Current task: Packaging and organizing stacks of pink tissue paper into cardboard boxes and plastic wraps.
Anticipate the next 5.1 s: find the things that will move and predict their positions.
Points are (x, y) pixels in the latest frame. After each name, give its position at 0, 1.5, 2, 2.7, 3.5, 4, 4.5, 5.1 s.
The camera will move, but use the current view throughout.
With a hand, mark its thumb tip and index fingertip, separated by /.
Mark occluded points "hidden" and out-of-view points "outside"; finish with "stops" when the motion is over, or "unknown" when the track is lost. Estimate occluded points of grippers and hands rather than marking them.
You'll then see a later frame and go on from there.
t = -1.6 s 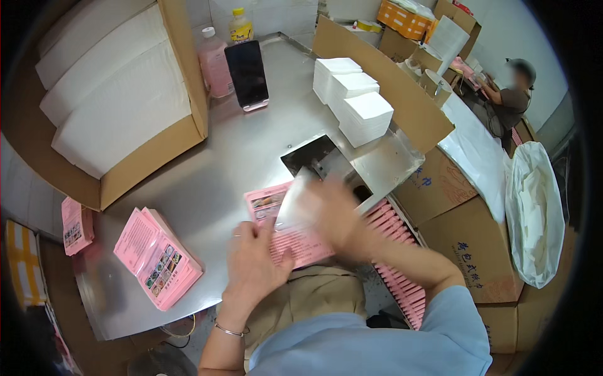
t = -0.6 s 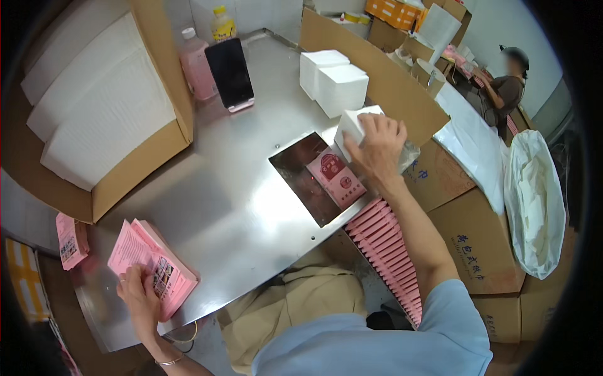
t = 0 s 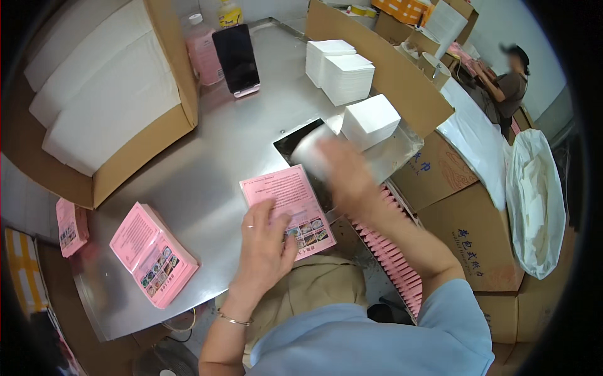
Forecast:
pink printed tissue wrapper: (287, 212) (264, 210) (303, 168) hidden hidden hidden hidden hidden
stack of pink printed wrappers: (154, 255) (154, 255) (148, 255) (119, 277) (98, 293) (103, 295) stops
clear plastic bag: hidden hidden hidden (466, 136) (457, 74) (175, 235) (205, 201) (205, 220)
left hand: (289, 239)/(282, 222) (259, 246)/(253, 203) (188, 249)/(165, 231) (130, 276)/(118, 262) (124, 285)/(108, 277) (209, 260)/(190, 234) (227, 229)/(205, 199) (191, 197)/(186, 197)
right hand: (331, 174)/(321, 148) (281, 253)/(264, 240) (317, 190)/(322, 193) (444, 116)/(451, 116) (420, 86)/(416, 86) (217, 246)/(202, 231) (251, 191)/(230, 165) (221, 218)/(213, 208)

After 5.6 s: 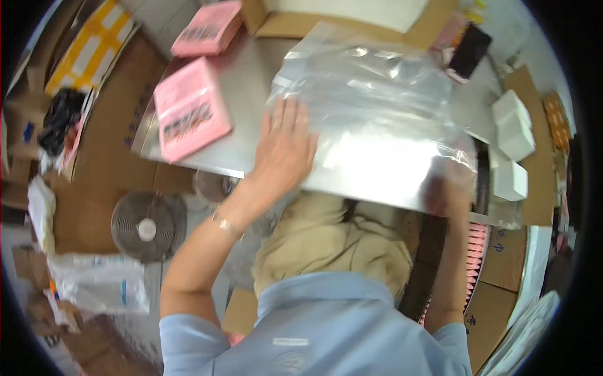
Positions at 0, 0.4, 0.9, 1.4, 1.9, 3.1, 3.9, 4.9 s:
clear plastic bag: (372, 113) (425, 24) (385, 84) (387, 123) (446, 163) stops
left hand: (315, 133)/(305, 101) (277, 70)/(257, 20) (255, 112)/(264, 99) (234, 87)/(242, 83) (427, 214)/(429, 213) (412, 334)/(436, 305) (437, 289)/(450, 259) (429, 282)/(452, 258)
right hand: (446, 158)/(450, 140) (479, 116)/(489, 103) (441, 154)/(441, 137) (463, 169)/(454, 157) (409, 375)/outside (400, 350)/(402, 371) (400, 353)/(402, 374) (409, 347)/(410, 368)

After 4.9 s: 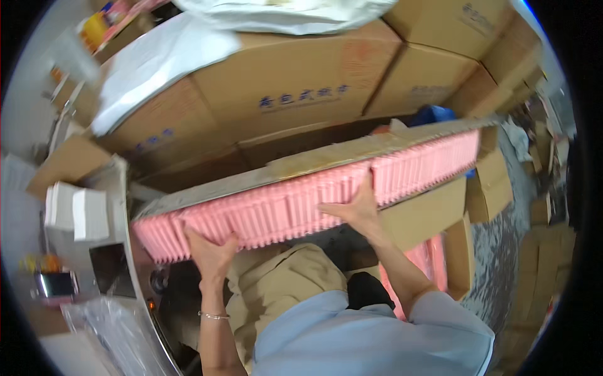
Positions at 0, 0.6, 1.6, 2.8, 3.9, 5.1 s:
clear plastic bag: (113, 338) (113, 338) outside outside stops
row of pink tissue packs: (278, 209) outside outside outside stops
row of pink tissue packs: (422, 166) (422, 166) (422, 166) (422, 166) (297, 199) (277, 209)
small bunch of pink tissue packs: hidden hidden hidden hidden (406, 163) (391, 170)
left hand: (229, 235)/(192, 220) outside outside (199, 333)/(185, 324) (230, 232)/(194, 217) (225, 227)/(182, 210)
right hand: (318, 209)/(358, 158) (210, 331)/(179, 268) (119, 333)/(113, 307) (293, 163)/(296, 145) (412, 161)/(412, 151) (257, 239)/(260, 217)

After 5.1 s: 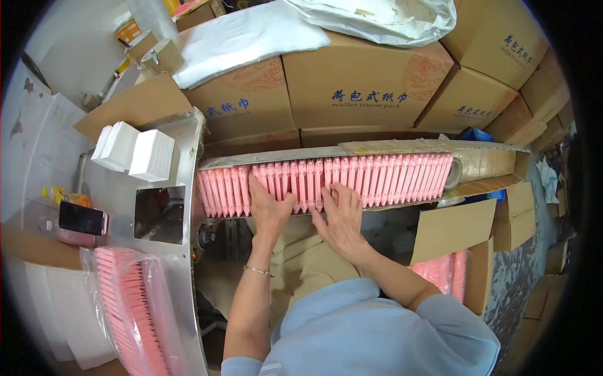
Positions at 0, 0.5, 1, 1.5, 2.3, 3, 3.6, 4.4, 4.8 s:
clear plastic bag: (135, 310) (135, 310) (135, 310) (135, 310) (135, 310) (135, 310) (135, 310) (115, 359) (129, 359)
row of pink tissue packs: (127, 310) (127, 310) (127, 310) (127, 310) (127, 310) (127, 310) (127, 310) (127, 310) (113, 356)
row of pink tissue packs: (344, 182) (348, 178) (357, 179) (359, 180) (357, 178) (342, 193) (171, 343) (149, 346) (160, 354)
left hand: (288, 194)/(250, 171) (281, 196)/(243, 173) (276, 195)/(240, 172) (276, 196)/(243, 171) (302, 199)/(262, 170) (309, 225)/(260, 197) outside outside outside
right hand: (317, 209)/(326, 188) (321, 205)/(331, 192) (365, 183)/(382, 163) (385, 180)/(402, 165) (391, 180)/(422, 148) (395, 213)/(426, 188) (226, 306)/(200, 245) (146, 268)/(149, 246) (185, 254)/(167, 250)

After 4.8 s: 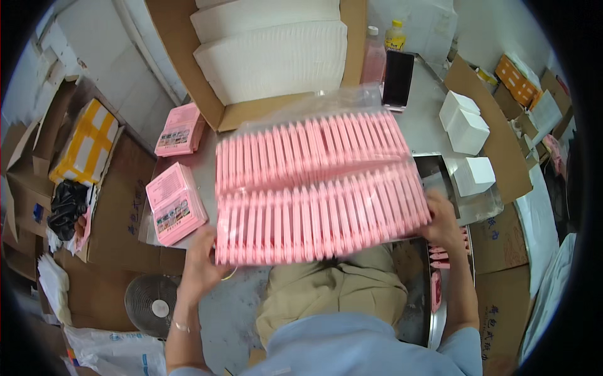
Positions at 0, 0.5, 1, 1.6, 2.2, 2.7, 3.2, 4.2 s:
clear plastic bag: (316, 179) (318, 172) (326, 136) (334, 133) (315, 132) (488, 207) outside outside
row of pink tissue packs: (309, 149) (314, 132) (320, 194) (337, 210) (309, 216) (493, 253) outside outside
row of pink tissue packs: (320, 216) (322, 185) (325, 122) (330, 137) (317, 134) (448, 146) hidden outside
left hand: (236, 260)/(228, 233) (273, 237)/(272, 236) (157, 104)/(167, 103) (205, 52)/(212, 64) (180, 64)/(195, 69) (406, 171)/(404, 166) outside/(375, 372) (405, 352)/(406, 350)
right hand: (408, 225)/(410, 206) (377, 226)/(384, 231) (493, 87)/(500, 98) (348, 111)/(352, 87) (357, 148)/(354, 131) (356, 119)/(372, 106) unknown

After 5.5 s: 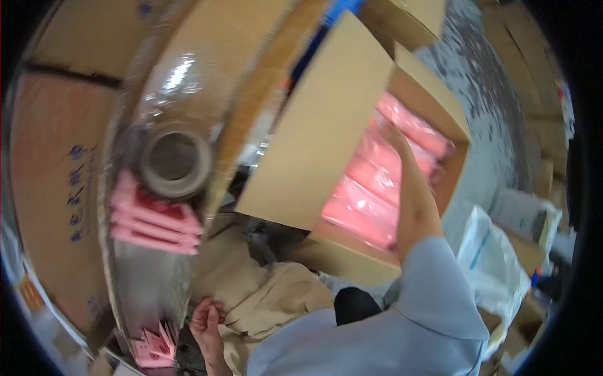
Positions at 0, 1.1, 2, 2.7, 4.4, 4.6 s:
roll of packing tape: (174, 160) (160, 281) hidden outside stops
small bunch of pink tissue packs: (154, 221) (160, 312) hidden outside stops
left hand: (210, 309)/(210, 300) (175, 316)/(153, 314) outside outside outside outside
right hand: (378, 130)/(381, 122) (138, 285)/(162, 259) outside outside (129, 366)/(127, 361) (127, 369)/(126, 363)

